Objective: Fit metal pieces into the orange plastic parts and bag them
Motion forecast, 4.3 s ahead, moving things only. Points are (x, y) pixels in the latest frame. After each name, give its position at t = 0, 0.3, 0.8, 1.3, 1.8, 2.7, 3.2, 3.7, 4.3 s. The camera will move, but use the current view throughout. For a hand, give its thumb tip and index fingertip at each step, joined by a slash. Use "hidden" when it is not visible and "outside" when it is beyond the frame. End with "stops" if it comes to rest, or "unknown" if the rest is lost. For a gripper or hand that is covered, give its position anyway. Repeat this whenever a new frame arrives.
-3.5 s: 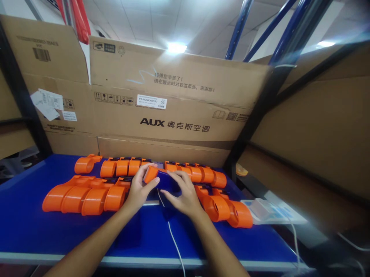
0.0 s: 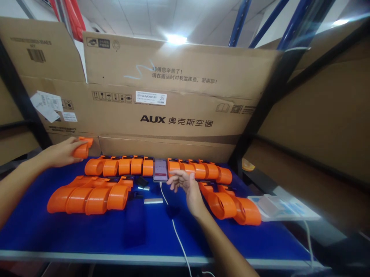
orange plastic tape dispenser: (82, 148) (121, 158) (174, 201) (163, 189) (150, 189) (153, 198) (155, 199) (156, 203) (158, 209)
silver metal blade: (153, 201) (153, 201) hidden hidden hidden (172, 172) (174, 170) (173, 171) (168, 173)
left hand: (88, 154)/(88, 143) (123, 170)/(130, 148) (169, 225)/(180, 187) (161, 177)/(163, 174) (149, 172)/(148, 176) (152, 174)/(152, 172) (155, 176)/(155, 173) unknown
right hand: (193, 172)/(171, 173) (180, 173)/(169, 170) (183, 168)/(184, 183) (178, 171)/(171, 181) (161, 201)/(161, 200) (177, 173)/(177, 176) (181, 169)/(179, 173) (180, 170)/(177, 173) (176, 174)/(169, 171)

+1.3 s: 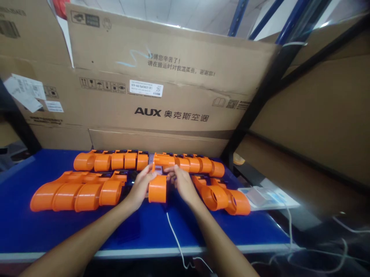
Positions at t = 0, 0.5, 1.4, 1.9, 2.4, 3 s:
orange plastic tape dispenser: (158, 183) (145, 183) (148, 192) (150, 193) (151, 197) (153, 203)
left hand: (157, 171)/(159, 167) (144, 166)/(143, 170) (148, 168)/(147, 166) (150, 170)/(150, 167) unknown
right hand: (174, 165)/(166, 174) (156, 194)/(156, 194) (173, 166)/(172, 169) (177, 163)/(174, 167) (176, 163)/(173, 167) (172, 168)/(165, 165)

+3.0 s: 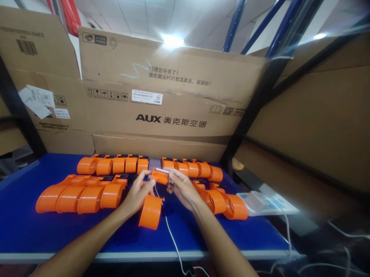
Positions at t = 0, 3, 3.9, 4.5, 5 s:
orange plastic tape dispenser: (152, 205) (155, 213) (154, 205) (151, 207) (149, 206)
shiny dark metal plate: hidden hidden (161, 173) (154, 174) (152, 172)

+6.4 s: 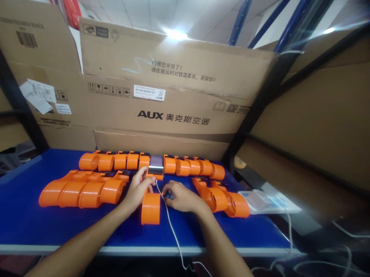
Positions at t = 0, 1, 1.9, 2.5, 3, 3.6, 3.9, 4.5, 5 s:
orange plastic tape dispenser: (151, 202) (154, 205) (154, 203) (154, 203) (154, 203) (157, 212) (153, 210) (146, 195) (142, 194)
small blue plastic side cap: (169, 195) (174, 171) (167, 174) (165, 176) (164, 176) (162, 180) (160, 178) (141, 164) (132, 163)
left hand: (155, 176)/(153, 171) (158, 178)/(157, 172) (156, 175)/(154, 170) (156, 176)/(155, 170) (156, 175)/(155, 170) (164, 186)/(166, 171) (162, 179)/(165, 171) (141, 162)/(156, 169) (132, 162)/(149, 172)
right hand: (168, 199)/(163, 195) (172, 171)/(172, 167) (165, 176)/(168, 177) (166, 180)/(167, 183) (164, 180)/(166, 183) (167, 176)/(165, 166) (163, 177)/(165, 169) (159, 185)/(156, 182) (149, 207)/(147, 207)

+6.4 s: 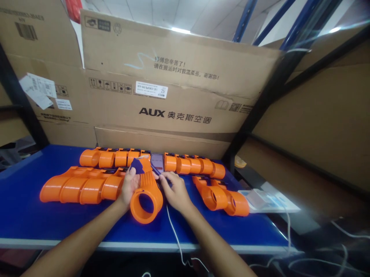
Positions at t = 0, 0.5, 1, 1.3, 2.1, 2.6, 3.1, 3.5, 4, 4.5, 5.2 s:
orange plastic tape dispenser: (148, 192) (150, 194) (149, 193) (148, 197) (164, 186) (164, 185) (160, 180) (151, 173) (149, 172) (173, 180) (81, 135)
translucent blue plastic guard: (157, 172) (165, 174) (167, 175) (162, 172) (163, 167) (162, 169) (167, 177) (165, 181) (164, 180) (185, 163) (98, 132)
small blue plastic side cap: (141, 163) (145, 164) (142, 162) (141, 165) (146, 165) (148, 168) hidden hidden hidden hidden hidden
right hand: (160, 177)/(158, 180) (173, 168)/(168, 165) (174, 168)/(171, 170) (167, 172)/(165, 169) (170, 174)/(167, 164) (167, 175)/(164, 166) (162, 184)/(165, 164) (161, 185)/(164, 167) (160, 185)/(163, 167) (190, 168)/(174, 161) (188, 169)/(167, 166)

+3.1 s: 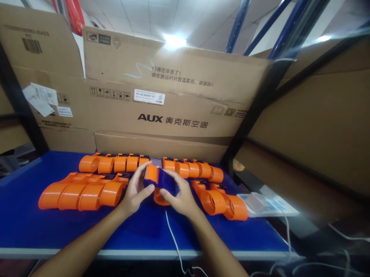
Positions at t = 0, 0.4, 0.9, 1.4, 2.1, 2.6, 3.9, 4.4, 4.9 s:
orange plastic tape dispenser: (157, 185) (149, 177) (147, 177) (170, 184) (82, 142) (74, 161) (78, 161) stops
orange plastic tape dispenser: (71, 195) (71, 195) (71, 195) (71, 195) (71, 195) (71, 195) hidden (155, 206) (169, 195)
translucent blue plastic guard: (166, 182) (164, 185) (163, 185) (183, 168) (98, 137) hidden hidden hidden hidden
left hand: (154, 183)/(150, 163) (155, 180)/(148, 168) (154, 179)/(147, 168) (165, 205)/(170, 178) (82, 150)/(87, 132) (74, 162)/(83, 152) unknown
right hand: (161, 189)/(163, 168) (160, 190)/(162, 171) (159, 190)/(161, 171) (188, 172)/(172, 165) (186, 173)/(165, 170) (185, 174)/(164, 173) (185, 174)/(166, 171) (169, 174)/(164, 185) (184, 167)/(175, 175)

